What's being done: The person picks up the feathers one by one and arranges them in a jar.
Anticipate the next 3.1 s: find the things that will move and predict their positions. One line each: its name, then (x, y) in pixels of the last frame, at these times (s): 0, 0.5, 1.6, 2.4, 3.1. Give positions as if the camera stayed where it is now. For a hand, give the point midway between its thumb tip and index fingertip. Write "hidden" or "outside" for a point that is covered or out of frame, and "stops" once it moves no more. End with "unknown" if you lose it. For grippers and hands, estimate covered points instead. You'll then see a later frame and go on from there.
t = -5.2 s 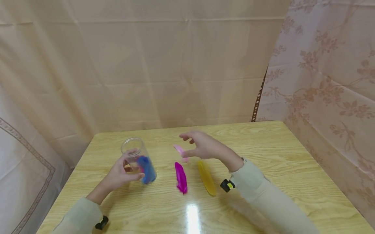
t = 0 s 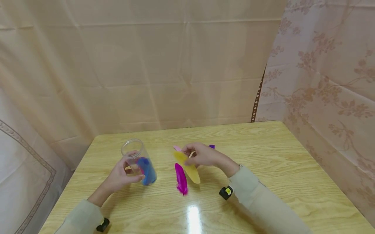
yellow feather: (187, 166) (179, 161) (163, 153) (153, 146) (145, 144)
right hand: (183, 161) (175, 155) (160, 147) (150, 141) (143, 136)

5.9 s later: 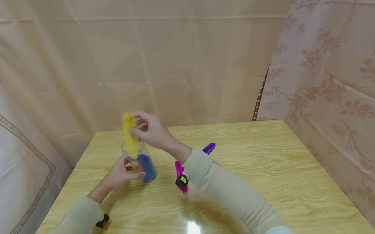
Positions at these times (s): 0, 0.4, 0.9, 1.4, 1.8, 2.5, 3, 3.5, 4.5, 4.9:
yellow feather: (131, 135) (130, 137) (131, 144) (132, 145) (135, 153) (143, 168) stops
magenta feather: (180, 174) (180, 174) (180, 174) (180, 174) (180, 174) (180, 174) (180, 174) (180, 174) (184, 181) (183, 182)
right hand: (129, 124) (127, 124) (125, 128) (125, 129) (125, 131) (153, 128) (166, 148) (172, 163) (176, 175) (175, 174)

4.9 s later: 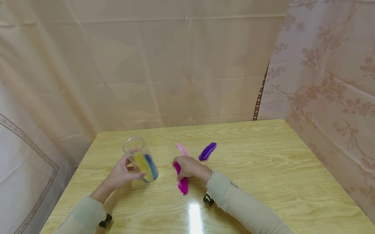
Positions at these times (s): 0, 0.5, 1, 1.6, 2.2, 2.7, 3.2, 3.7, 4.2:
magenta feather: (182, 180) (182, 180) (182, 180) (180, 177) (181, 176) (179, 174) (179, 170) (179, 167) (172, 159)
right hand: (176, 173) (175, 173) (174, 173) (173, 169) (174, 169) (171, 168) (171, 163) (171, 159) (164, 152)

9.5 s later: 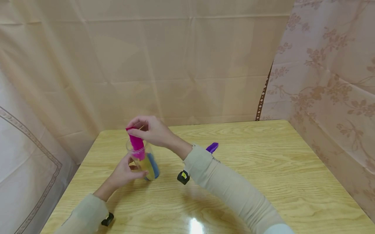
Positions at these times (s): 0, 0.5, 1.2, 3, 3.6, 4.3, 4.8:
magenta feather: (137, 143) (137, 146) (150, 167) stops
purple feather: (212, 148) (212, 148) (212, 148) (212, 148) (207, 155) (207, 157) (207, 159)
right hand: (129, 132) (128, 134) (129, 134) (206, 147) (208, 155) (210, 158) (211, 159)

